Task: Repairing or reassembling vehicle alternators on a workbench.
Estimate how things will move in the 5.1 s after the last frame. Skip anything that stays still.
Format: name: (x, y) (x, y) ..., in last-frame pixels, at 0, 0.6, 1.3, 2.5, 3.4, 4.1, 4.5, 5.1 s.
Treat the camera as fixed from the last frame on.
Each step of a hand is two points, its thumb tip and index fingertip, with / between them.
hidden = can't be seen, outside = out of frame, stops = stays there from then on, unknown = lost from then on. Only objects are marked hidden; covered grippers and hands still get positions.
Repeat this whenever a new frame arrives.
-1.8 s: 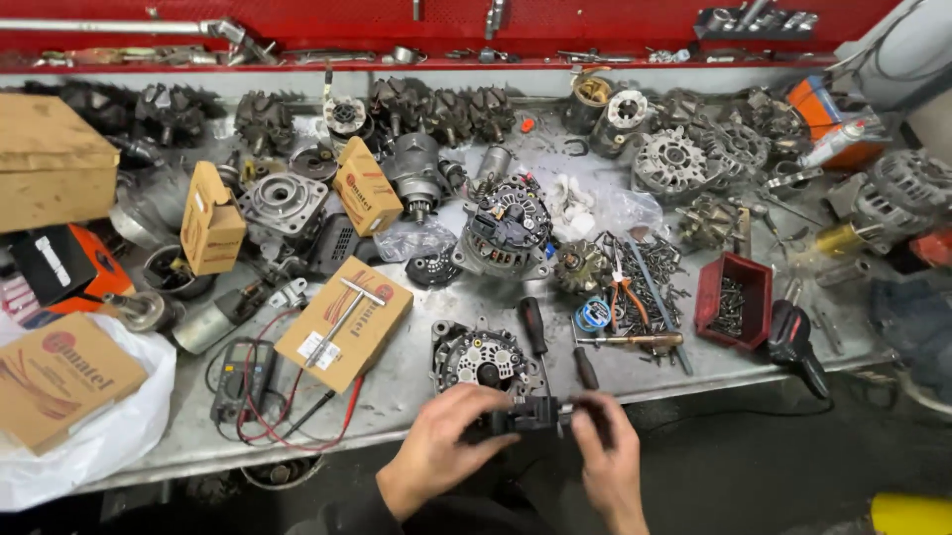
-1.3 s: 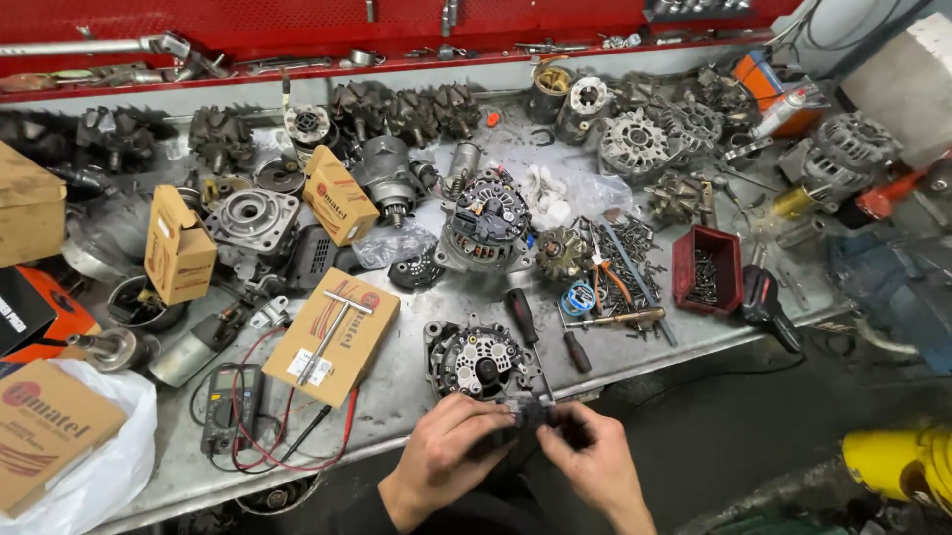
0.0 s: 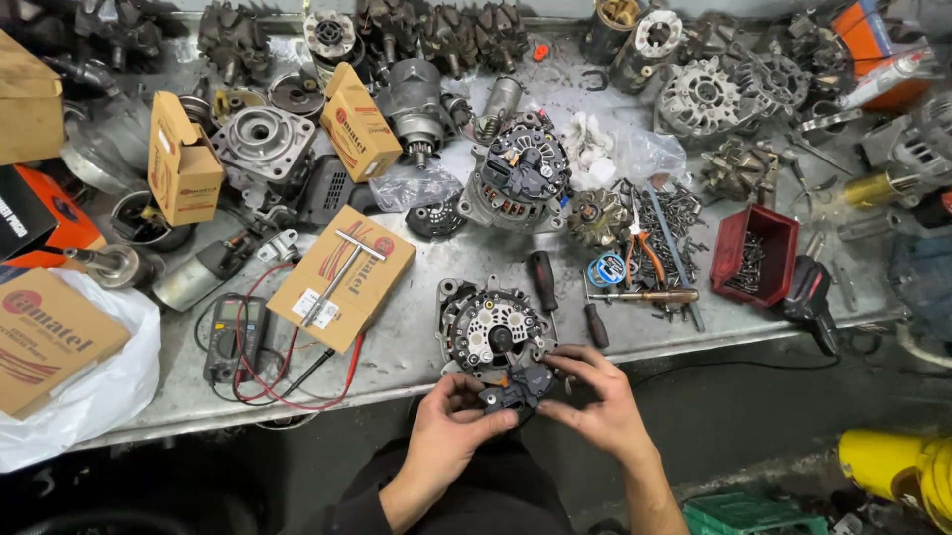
black voltage regulator: (516, 389) (521, 385) (513, 382) (502, 365) (513, 364) stops
orange-handled long-nose pliers: (641, 244) (641, 244) (641, 244) (641, 244) (624, 132) stops
left hand: (509, 416)/(485, 388) (507, 424)/(485, 390) (507, 416)/(491, 336) (519, 377)/(482, 330) (530, 363)/(484, 333) stops
right hand: (541, 409)/(548, 359) (544, 395)/(549, 359) (541, 396)/(544, 330) (652, 266)/(663, 258) (641, 165)/(644, 151) (626, 229)/(628, 220) (671, 220)/(670, 213) (643, 251)/(638, 242)

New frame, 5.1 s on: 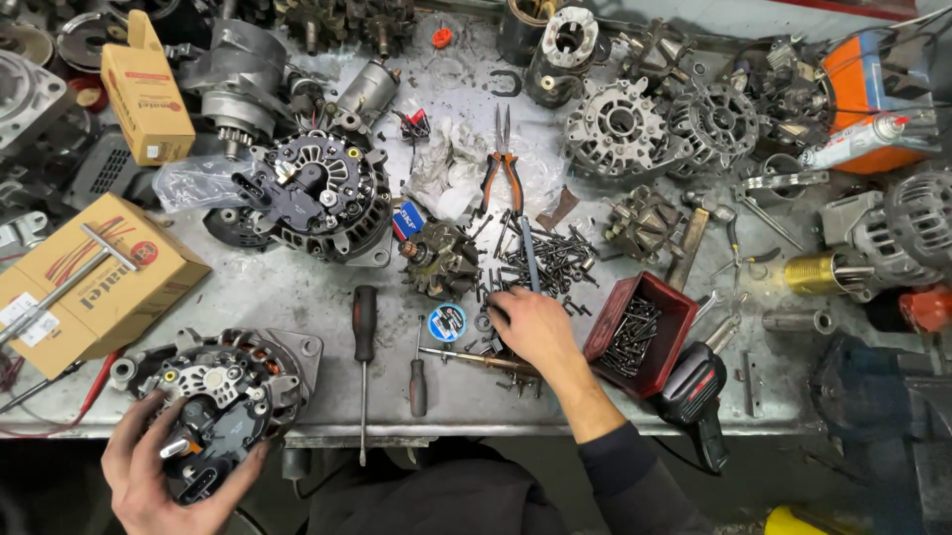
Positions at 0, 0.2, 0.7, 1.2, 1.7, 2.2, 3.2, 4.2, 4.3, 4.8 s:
black voltage regulator: (219, 444) (223, 445) (228, 446) (225, 449) (221, 453) (229, 446) (230, 449) (224, 465) (231, 455) (229, 456)
small metal screw: hidden hidden hidden hidden hidden hidden (560, 306) (456, 351) (408, 368) (306, 397)
right hand: (493, 314)/(494, 300) (489, 311)/(498, 302) (515, 319)/(516, 320) (509, 331)/(511, 321) (509, 286)/(521, 282) (532, 344)/(529, 333) (566, 299)/(562, 299) (461, 356)/(456, 335) (418, 376)/(423, 358) (314, 399)/(328, 381)

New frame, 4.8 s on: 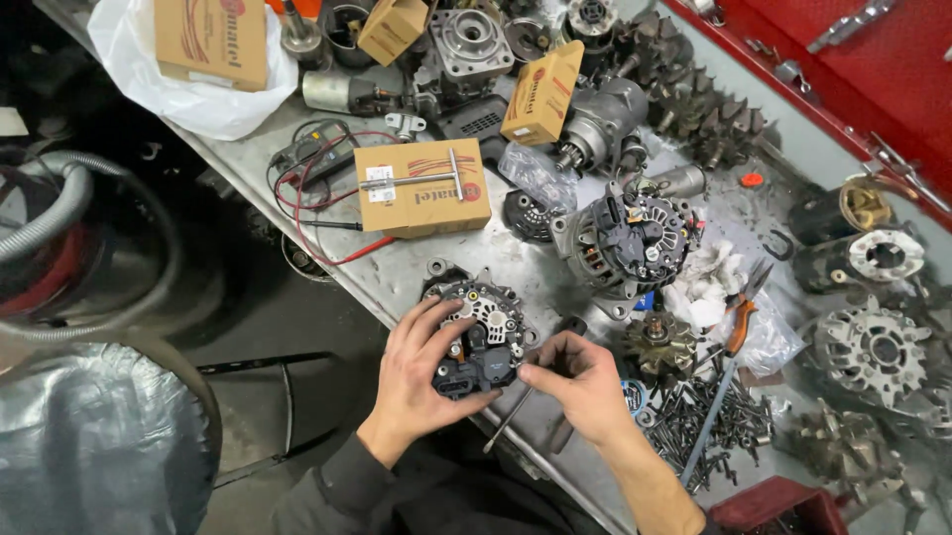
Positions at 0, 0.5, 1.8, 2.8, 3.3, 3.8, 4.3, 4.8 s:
small metal screw: hidden hidden hidden hidden (696, 422) (690, 439) (698, 459) (680, 466)
right hand: (525, 373)/(544, 368) (527, 362)/(557, 359) (535, 363)/(542, 362) (665, 389)/(679, 384) (701, 429)/(717, 417) (694, 449)/(732, 426) (693, 476)/(714, 446) (681, 480)/(729, 435)

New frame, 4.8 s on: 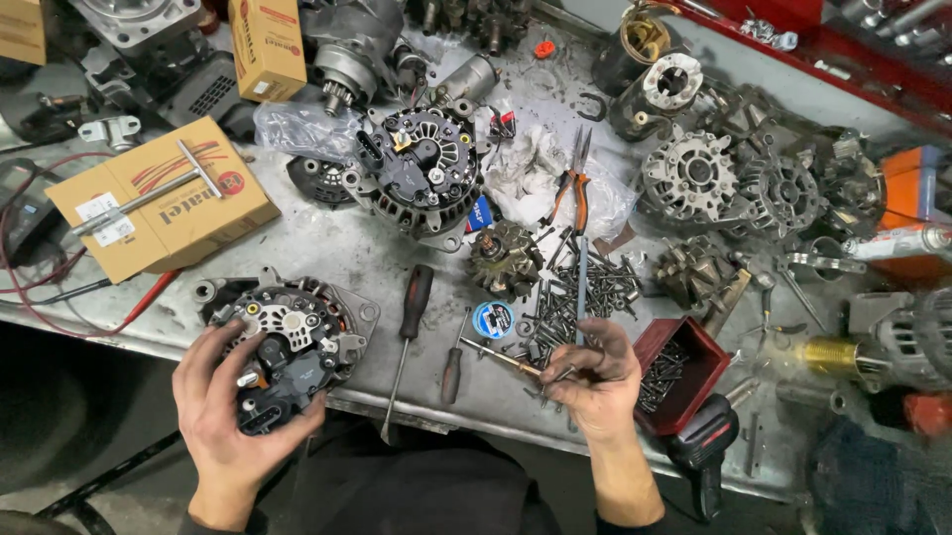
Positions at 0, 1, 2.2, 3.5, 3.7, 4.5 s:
black voltage regulator: (286, 386) (284, 391) (266, 405) (249, 414) (253, 399) (282, 384)
brown-handled screwdriver: (515, 364) (515, 364) (515, 364) (515, 364) (515, 364) (572, 353)
small metal screw: (547, 380) (325, 369) hidden hidden hidden hidden
left hand: (314, 394)/(257, 340) (316, 397)/(211, 332) (309, 403)/(181, 344) (302, 403)/(175, 344) (304, 398)/(188, 340) (324, 405)/(224, 349)
right hand: (552, 393)/(582, 330) (350, 374)/(330, 361) (260, 377)/(250, 387) (236, 388)/(220, 394) (250, 390)/(242, 363) (577, 374)/(589, 344)

